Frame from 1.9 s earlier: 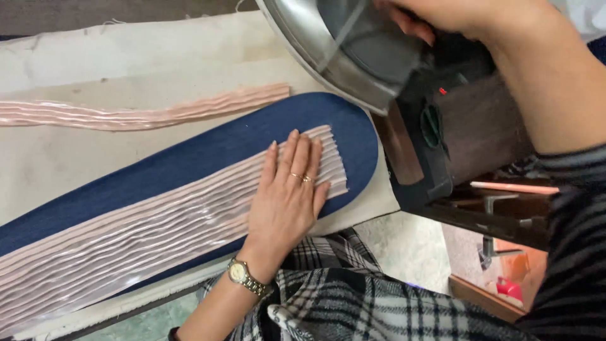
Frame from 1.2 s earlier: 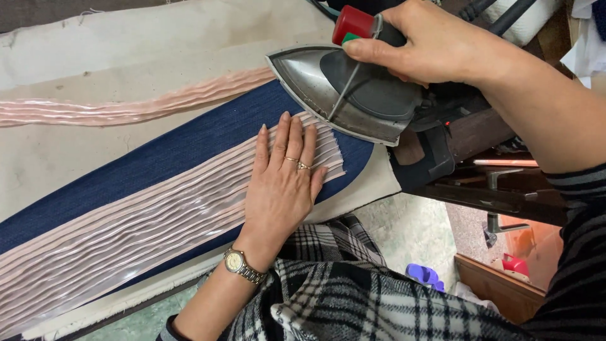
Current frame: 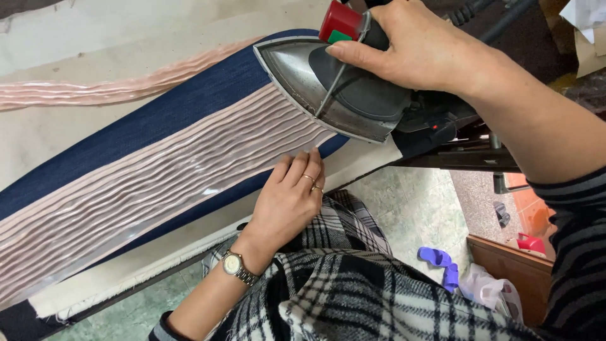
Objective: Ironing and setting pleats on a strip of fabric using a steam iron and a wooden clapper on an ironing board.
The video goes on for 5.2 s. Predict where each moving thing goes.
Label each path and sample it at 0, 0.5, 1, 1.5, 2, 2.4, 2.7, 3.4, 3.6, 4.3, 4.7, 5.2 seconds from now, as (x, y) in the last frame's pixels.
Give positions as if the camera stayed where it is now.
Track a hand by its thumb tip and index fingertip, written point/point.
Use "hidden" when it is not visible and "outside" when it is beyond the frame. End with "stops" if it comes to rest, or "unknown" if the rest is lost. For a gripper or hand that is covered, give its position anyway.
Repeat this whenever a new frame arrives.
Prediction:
steam iron with red knob: (350, 83) (348, 97) (349, 110) (349, 108) (349, 107) (349, 104) (341, 105) (308, 122) (299, 126) (256, 143) (217, 157) (172, 177)
wide pink pleated fabric strip: (156, 189) (139, 197) (151, 198) (154, 195) (160, 185) (171, 176) (172, 175) (170, 175) (168, 175) (170, 169) (160, 172) (127, 183)
left hand: (319, 178)/(321, 158) (289, 167)/(297, 173) (114, 178)/(82, 174) (102, 190)/(75, 202) outside outside outside outside outside outside outside outside
right hand: (334, 53)/(366, 53) (331, 64)/(377, 67) (331, 77)/(376, 84) (338, 81)/(376, 83) (346, 79)/(369, 74) (344, 75)/(364, 70) (335, 79)/(354, 69) (293, 103)/(341, 104) (284, 108)/(334, 108) (238, 137)/(283, 112) (200, 159)/(248, 131) (149, 178)/(200, 148)

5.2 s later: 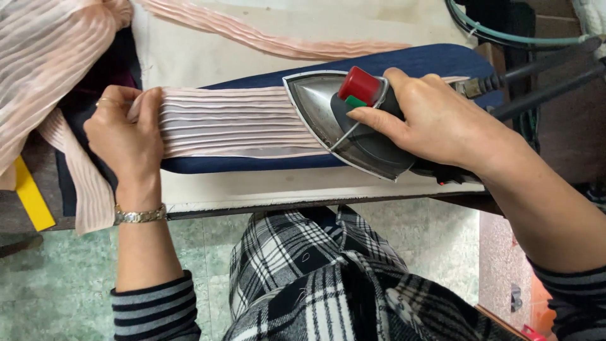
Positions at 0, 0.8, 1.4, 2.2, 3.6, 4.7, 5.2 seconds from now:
steam iron with red knob: (365, 123) (336, 131) (316, 129) (228, 139) (497, 138) outside outside
wide pink pleated fabric strip: (279, 121) (271, 127) (263, 130) (202, 142) (276, 129) (282, 166) (285, 153)
left hand: (153, 88)/(141, 103) (120, 120)/(128, 109) (121, 116)/(128, 101) (104, 117)/(106, 101) (138, 103)/(139, 91) (132, 154)/(124, 152) unknown
right hand: (355, 116)/(394, 109) (345, 117)/(382, 114) (322, 116)/(363, 113) (213, 134)/(258, 111) (464, 137)/(454, 130) outside (455, 24)/(457, 35)

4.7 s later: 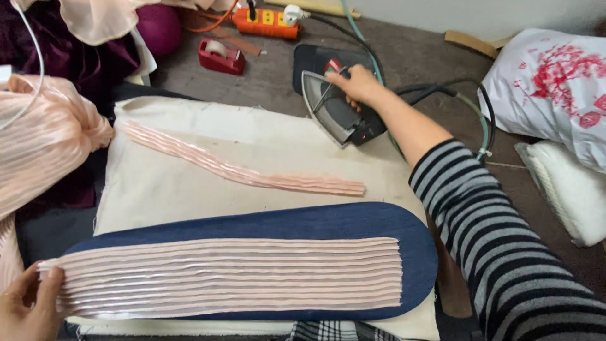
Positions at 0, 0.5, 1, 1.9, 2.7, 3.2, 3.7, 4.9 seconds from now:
steam iron with red knob: (339, 109) (343, 146) (343, 146) (343, 146) (343, 146) (343, 146) (343, 146) (416, 184)
wide pink pleated fabric strip: (232, 277) (227, 269) (219, 259) (229, 252) (251, 251) (254, 252) (236, 254) (236, 254)
right hand: (327, 76)/(348, 75) (376, 192)/(381, 199) (380, 243)/(384, 243) (393, 238)/(392, 204) (376, 249)/(384, 216) (379, 249)/(388, 216) (401, 185)/(411, 151) (432, 140)/(454, 168)

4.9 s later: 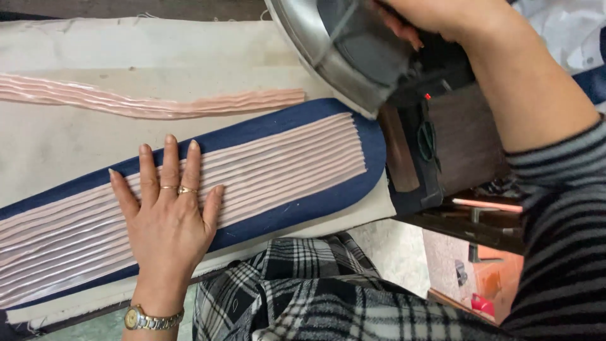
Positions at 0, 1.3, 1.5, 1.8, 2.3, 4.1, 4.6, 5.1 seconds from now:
steam iron with red knob: (360, 47) (304, 183) (272, 195) (213, 217) (104, 254) outside (245, 6) (245, 6)
dark wooden clapper: (400, 147) (400, 147) (400, 147) (400, 147) (400, 147) (400, 147) (400, 147) (417, 133)
left hand: (223, 188)/(197, 140) (124, 222)/(113, 176) (86, 232)/(73, 186) (29, 247)/(8, 199) outside unknown
right hand: outside/(396, 29) (289, 154)/(320, 169) (252, 166)/(289, 181) (177, 196)/(225, 208) outside/(86, 257) outside outside (387, 136)/(406, 117)

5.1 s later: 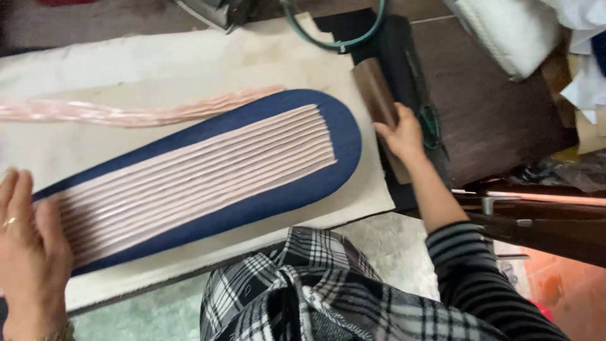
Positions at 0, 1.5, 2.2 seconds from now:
dark wooden clapper: (383, 116) (211, 203) (286, 124)
left hand: (45, 203)/(23, 174) (37, 228)/(16, 195) (34, 227)/(15, 193)
right hand: (376, 125)/(396, 103) (220, 224)/(174, 190) (290, 147)/(276, 93)

